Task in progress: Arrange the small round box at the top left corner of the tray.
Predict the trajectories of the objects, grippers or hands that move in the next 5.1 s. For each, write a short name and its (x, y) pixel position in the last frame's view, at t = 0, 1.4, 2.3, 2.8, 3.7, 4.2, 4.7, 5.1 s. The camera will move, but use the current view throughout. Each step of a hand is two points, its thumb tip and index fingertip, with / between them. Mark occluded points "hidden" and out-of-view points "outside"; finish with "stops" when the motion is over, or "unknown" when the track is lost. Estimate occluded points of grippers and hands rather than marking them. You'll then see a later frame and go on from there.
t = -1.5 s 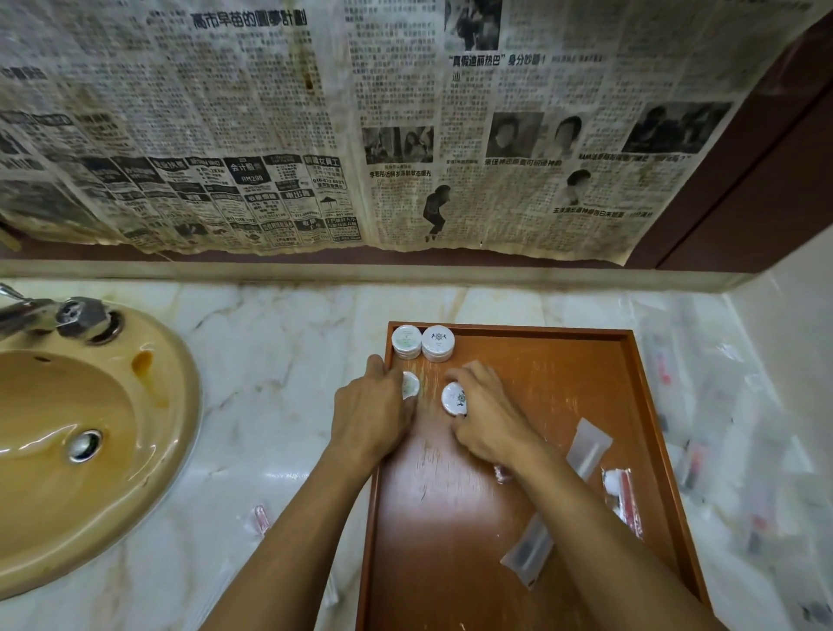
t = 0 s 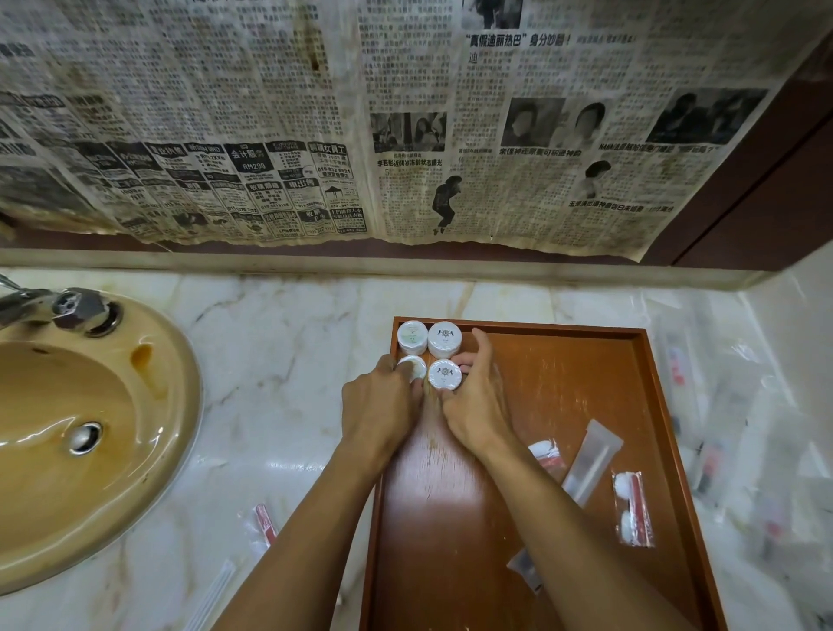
small round box with pale green label: hidden hidden outside outside outside (363, 529) (391, 458) (411, 384)
small round white box with dark logo: hidden outside outside outside (323, 587) (461, 506) (478, 455) (481, 422)
left hand: (416, 374)/(406, 370) (305, 449)/(309, 447) outside outside (243, 605)/(208, 579) (391, 509)/(373, 472) (408, 459)/(398, 431) (420, 388)/(407, 367)
right hand: (442, 388)/(472, 330) (427, 444)/(421, 423) outside outside (329, 567)/(302, 555) (448, 466)/(436, 461) (480, 415)/(451, 421) (475, 422)/(475, 410)

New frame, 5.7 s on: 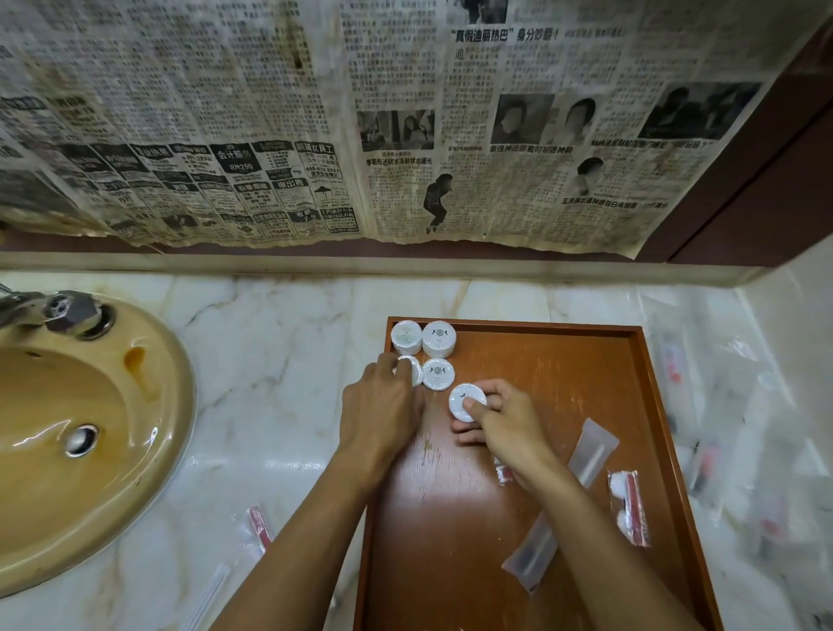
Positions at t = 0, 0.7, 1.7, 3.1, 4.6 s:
small round white box with dark logo: (467, 402) (453, 377) (437, 371) stops
small round box with pale green label: hidden hidden hidden outside (344, 533)
small round white box with dark logo: hidden hidden hidden outside (426, 509)
left hand: (412, 381)/(402, 375) (410, 374)/(394, 367) (410, 375)/(394, 366) outside (371, 540)/(339, 486)
right hand: (468, 400)/(466, 394) (458, 375)/(461, 370) (456, 372)/(445, 370) outside (414, 557)/(411, 496)

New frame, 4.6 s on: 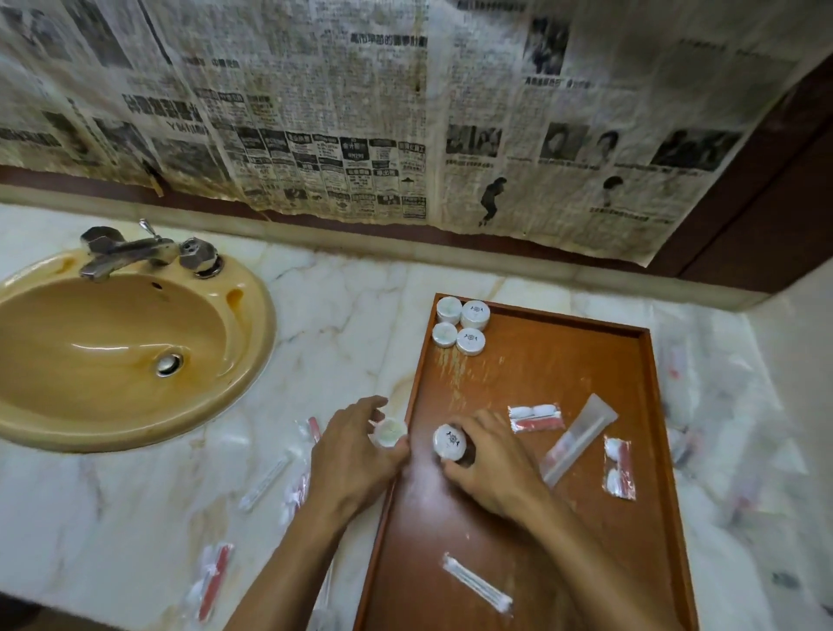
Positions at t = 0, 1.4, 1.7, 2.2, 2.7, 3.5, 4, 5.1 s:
small round box with pale green label: (388, 432) (446, 331) stops
small round white box with dark logo: (449, 441) (476, 342) (478, 341) (478, 341) (473, 335) stops
left hand: (410, 436)/(389, 396) (446, 338)/(442, 312) (449, 337)/(438, 322) (456, 332)/(438, 323) (455, 334)/(433, 329) (448, 335)/(433, 328) (447, 334)/(431, 329) outside/(308, 577)
right hand: (439, 457)/(442, 416) (472, 353)/(478, 324) (474, 351)/(483, 319) (477, 355)/(485, 316) (478, 347)/(484, 305) (467, 352)/(483, 312) (467, 354)/(481, 325) (455, 395)/(488, 357)

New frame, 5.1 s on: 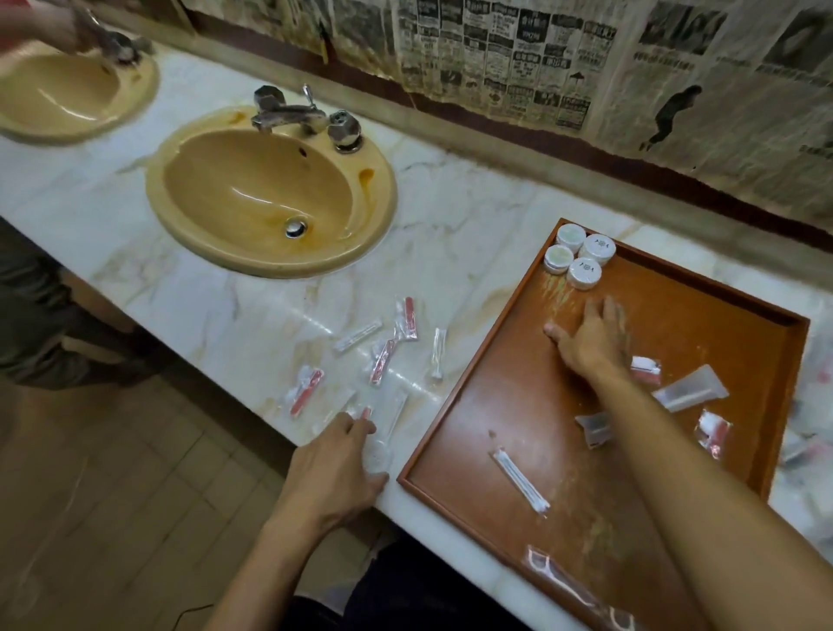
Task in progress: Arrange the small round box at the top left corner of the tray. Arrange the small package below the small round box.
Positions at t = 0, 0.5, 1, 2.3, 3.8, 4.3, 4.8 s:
small round box with pale green label: (375, 457) (381, 422) (480, 306) (563, 252) stops
small clear packet with cotton balls and red strip: (644, 371) (644, 371) (644, 371) (644, 371) (632, 368) (618, 348) (545, 285)
small clear packet with cotton balls and red strip: (712, 433) (712, 433) (712, 433) (712, 433) (707, 438) (702, 440) (618, 324)
left hand: (389, 461)/(377, 416) (389, 438)/(380, 405) (485, 321)/(483, 289) (561, 258)/(555, 248) (624, 358)/(622, 352) (618, 348)/(609, 347) (544, 282)/(534, 282)
right hand: (549, 320)/(597, 295) (545, 320)/(593, 295) (550, 326)/(593, 292) (552, 320)/(594, 290) (732, 433)/(737, 448) (717, 438)/(728, 444) (621, 322)/(631, 320)

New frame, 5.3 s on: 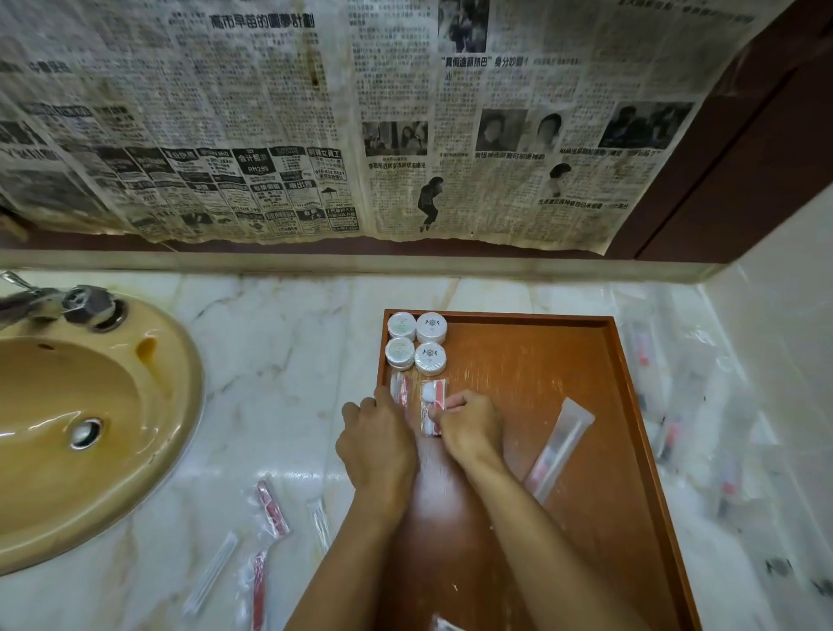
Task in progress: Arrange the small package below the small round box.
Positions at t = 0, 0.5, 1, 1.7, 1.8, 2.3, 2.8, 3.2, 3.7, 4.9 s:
small clear packet with cotton balls and red strip: (269, 509) (269, 509) (269, 509) (269, 509) (269, 509) (260, 509) (259, 504) (383, 485) (440, 480) (428, 468)
small clear packet with cotton balls and red strip: (255, 588) (255, 588) (255, 588) (255, 588) (255, 588) (242, 585) (237, 612) (284, 546) (389, 460) (395, 461)
left hand: (388, 410)/(385, 410) (386, 429)/(387, 419) (393, 415)/(395, 393) (258, 451)/(261, 439) (213, 496)/(221, 486) (241, 589)/(217, 587) (240, 586)/(230, 614) (294, 539)/(278, 559) (382, 457)/(380, 471) (387, 471)/(385, 459)
right hand: (431, 409)/(440, 410) (435, 407)/(445, 399) (426, 418)/(422, 387) (380, 426)/(376, 406) (330, 453)/(325, 437) (255, 486)/(282, 487) (251, 490)/(273, 499) (377, 481)/(387, 480) (436, 472)/(442, 472) (431, 460)/(445, 448)

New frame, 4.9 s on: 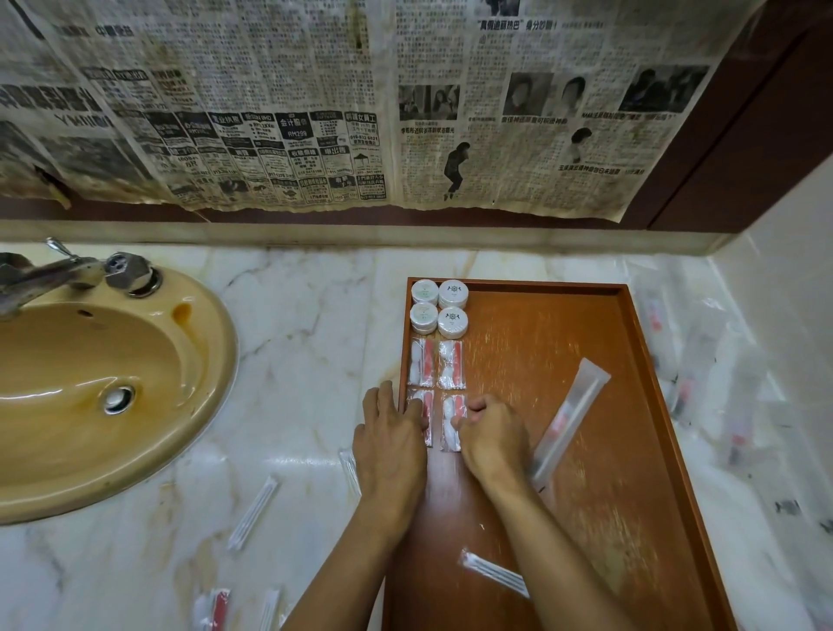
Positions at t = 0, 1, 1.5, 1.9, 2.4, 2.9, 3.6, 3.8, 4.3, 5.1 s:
small clear packet with cotton balls and red strip: (213, 610) (213, 610) (213, 610) (217, 611) (220, 605) (379, 491) (423, 467) (421, 470) stops
small clear packet with cotton balls and red strip: outside outside outside outside outside (431, 513) (458, 497) (456, 498) (454, 495) (447, 488)
left hand: (415, 423)/(412, 413) (308, 421)/(311, 404) (172, 611)/(165, 602) (200, 627)/(170, 630) (189, 623)/outside (368, 501)/(356, 511) (418, 542)/(414, 522) (405, 514)/(409, 500) (400, 510)/(405, 495) (418, 490)/(422, 454)
right hand: (456, 414)/(468, 404) (464, 406)/(466, 404) (289, 616)/(295, 579) outside/(300, 605) (289, 623)/(294, 597) (446, 484)/(439, 480) (451, 466)/(461, 467) (452, 464)/(464, 471) (459, 457)/(459, 455) (447, 516)/(435, 465)

